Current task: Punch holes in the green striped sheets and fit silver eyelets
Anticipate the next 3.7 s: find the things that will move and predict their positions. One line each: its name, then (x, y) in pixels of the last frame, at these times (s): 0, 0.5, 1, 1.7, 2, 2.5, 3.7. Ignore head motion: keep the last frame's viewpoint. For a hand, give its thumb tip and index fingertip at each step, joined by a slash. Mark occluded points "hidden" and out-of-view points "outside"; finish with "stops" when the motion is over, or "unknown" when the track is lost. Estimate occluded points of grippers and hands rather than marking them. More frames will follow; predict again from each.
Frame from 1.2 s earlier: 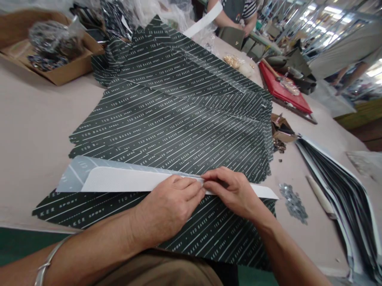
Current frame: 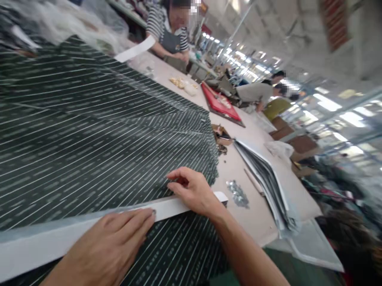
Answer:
white-handled metal-tipped tool: (254, 183) (261, 181) (268, 178) (191, 195) (187, 197) (188, 197) (164, 199)
green striped sheet with white strip: (149, 238) (163, 231) (179, 222) (155, 239) (153, 244) (155, 245) (155, 238)
right hand: (176, 187)/(170, 181) (261, 171)/(264, 169) (290, 174)/(277, 170) (212, 167)/(208, 176) (215, 169)/(205, 178) (214, 173)/(203, 183) (143, 180)/(138, 197)

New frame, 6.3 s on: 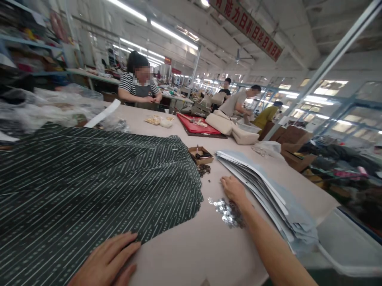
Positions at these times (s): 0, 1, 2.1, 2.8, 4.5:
green striped sheet with white strip: (101, 214) (104, 220) (94, 267) outside outside
right hand: (222, 182)/(222, 180) (212, 186)/(211, 187) (187, 236)/(188, 234) (127, 275)/(126, 275) outside

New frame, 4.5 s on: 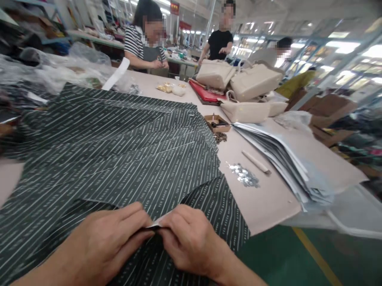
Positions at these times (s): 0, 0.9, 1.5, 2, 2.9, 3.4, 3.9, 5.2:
green striped sheet with white strip: (155, 234) outside (140, 271) (141, 277) hidden hidden (143, 195) (133, 205)
small silver eyelet washer: hidden hidden hidden hidden hidden hidden (230, 179) (156, 214)
left hand: (146, 231)/(142, 242) (128, 285)/outside (142, 260)/(149, 268) (143, 245)/(149, 252) unknown
right hand: (162, 233)/(159, 236) (172, 264)/(162, 270) (175, 254)/(163, 265) (174, 238)/(166, 242) (210, 198)/(207, 197) (244, 185)/(239, 183) (230, 177)/(231, 189) (162, 214)/(157, 216)

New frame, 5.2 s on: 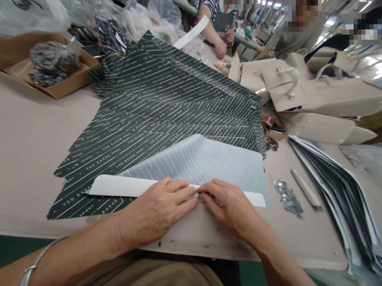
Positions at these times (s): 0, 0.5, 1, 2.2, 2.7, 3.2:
white-handled metal-tipped tool: (306, 189) (311, 188) (319, 186) (233, 198) (233, 209) (199, 175)
green striped sheet with white strip: (179, 175) (177, 174) (176, 173) (183, 177) (187, 180) hidden
right hand: (204, 196)/(197, 195) (305, 175)/(304, 174) (358, 186)/(342, 179) (275, 183)/(258, 192) (238, 188)/(223, 203) (172, 157)/(169, 176)

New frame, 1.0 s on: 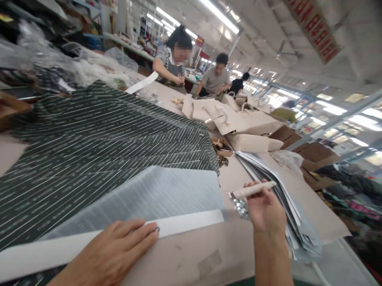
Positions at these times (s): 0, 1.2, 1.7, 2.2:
white-handled metal-tipped tool: (253, 190) (188, 223) (183, 236) (145, 210)
green striped sheet with white strip: (137, 211) (149, 212) (154, 215) hidden
left hand: (130, 246)/(158, 235) (142, 248)/(154, 238) (143, 254)/(153, 240) unknown
right hand: (264, 186)/(258, 182) (207, 200)/(193, 212) (173, 214)/(162, 234) (106, 201)/(105, 222)

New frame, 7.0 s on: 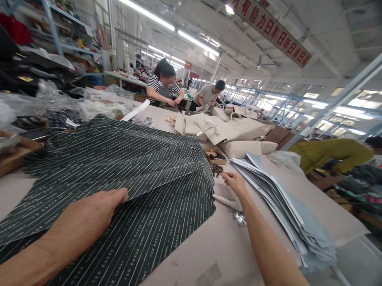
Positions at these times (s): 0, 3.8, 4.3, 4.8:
right hand: (220, 172)/(221, 174) (242, 227)/(238, 226) (243, 225)/(240, 228) (235, 215)/(232, 223)

